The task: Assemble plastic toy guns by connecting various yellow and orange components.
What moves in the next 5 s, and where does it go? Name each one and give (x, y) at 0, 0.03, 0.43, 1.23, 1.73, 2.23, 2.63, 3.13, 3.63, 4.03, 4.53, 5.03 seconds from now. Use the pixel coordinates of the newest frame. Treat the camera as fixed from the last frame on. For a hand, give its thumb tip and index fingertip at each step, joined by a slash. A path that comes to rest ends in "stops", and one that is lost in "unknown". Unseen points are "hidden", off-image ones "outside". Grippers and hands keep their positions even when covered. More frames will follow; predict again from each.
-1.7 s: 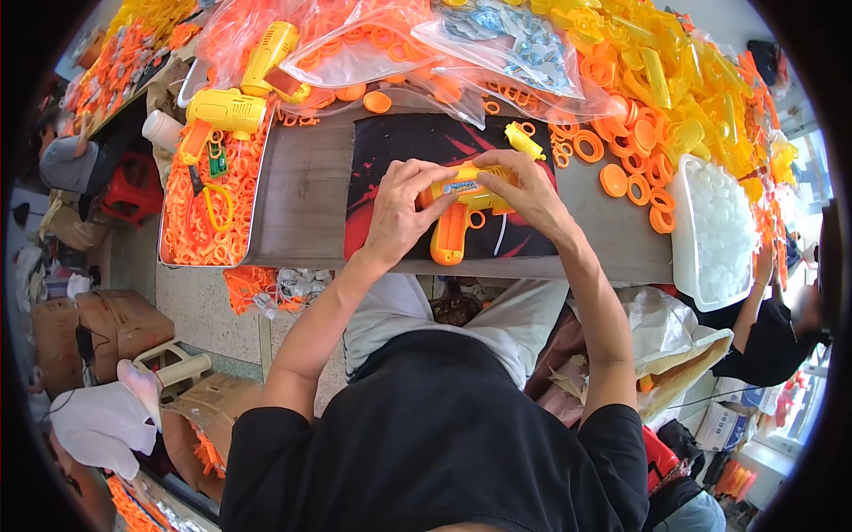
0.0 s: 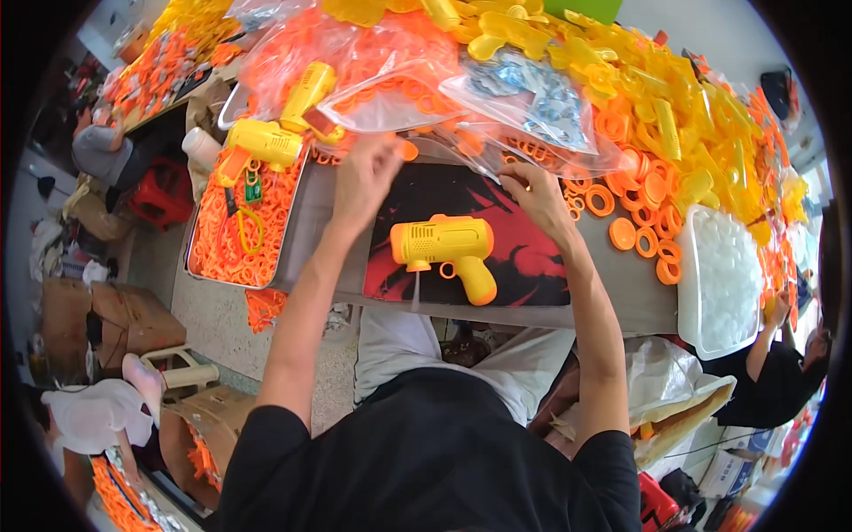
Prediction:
yellow toy gun: (449, 245) (449, 245) (449, 245) (449, 245) (449, 245) (452, 246) (452, 249) (459, 244) (463, 247) (464, 242) (468, 255) (468, 255)
orange oval frame piece: hidden hidden hidden (509, 162) (492, 179) (458, 237) (463, 237) (468, 237) (467, 238) (466, 236) (468, 239) (469, 243)
small blue sticker: hidden hidden hidden hidden hidden hidden hidden hidden (528, 204) (511, 248) stops
long blue label sticker: hidden hidden hidden hidden hidden hidden hidden hidden hidden hidden (510, 182) (506, 211)
clear bag of orange oval pieces: (466, 141) (465, 141) (480, 138) (484, 137) (467, 146) stops
left hand: (401, 160)/(400, 148) (387, 140)/(385, 133) (508, 156)/(511, 152) (489, 174)/(498, 171) (475, 183)/(477, 176) (433, 258)/(443, 215) (459, 238)/(457, 220) (459, 240)/(456, 219) (495, 208)/(492, 183) (462, 256)/(459, 215) (512, 203)/(506, 199) (501, 207)/(508, 203)
right hand: (504, 180)/(501, 171) (502, 184)/(500, 175) (526, 173)/(531, 175) (507, 164)/(510, 159) (501, 172)/(494, 185) (469, 224)/(476, 222) (468, 235)/(474, 229) (546, 136)/(554, 149) (547, 188)/(549, 193) (538, 134)/(536, 152) (518, 204)/(514, 213) (515, 200)/(504, 206)

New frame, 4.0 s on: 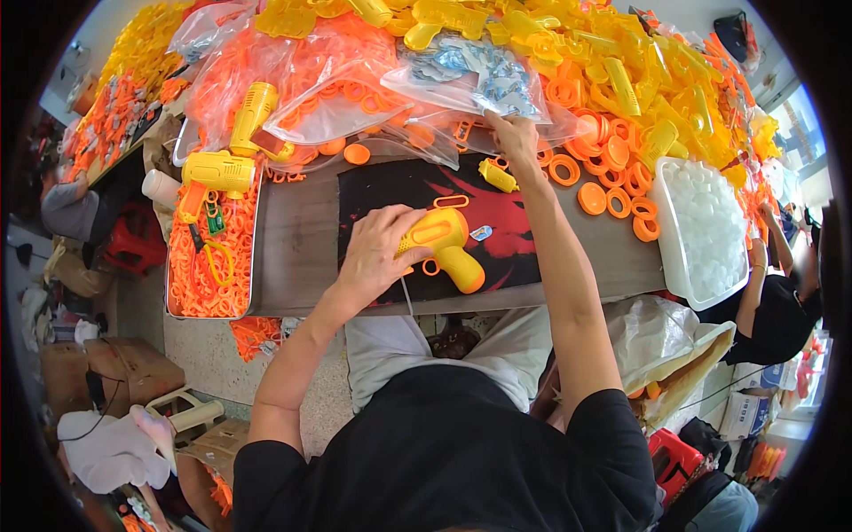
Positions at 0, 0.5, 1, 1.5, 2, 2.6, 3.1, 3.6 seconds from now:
yellow toy gun: (427, 237) (430, 249) (430, 249) (429, 238) (427, 239) (427, 241) (428, 240) (448, 241)
long blue label sticker: hidden (464, 168) (463, 198) (475, 217) (436, 227) (432, 230) (428, 232) (451, 231)
left hand: (429, 251)/(419, 210) (470, 188)/(464, 185) (455, 196)/(463, 190) (423, 243)/(417, 223) (422, 244)/(418, 227) (420, 245)/(412, 231) (420, 246)/(412, 229) (430, 249)/(434, 241)
right hand: (489, 114)/(490, 133) (476, 188)/(473, 198) (470, 185)/(461, 194) (488, 206)/(497, 216) (448, 214)/(467, 220) (454, 229)/(454, 216) (440, 223)/(434, 210) (446, 243)/(450, 205)

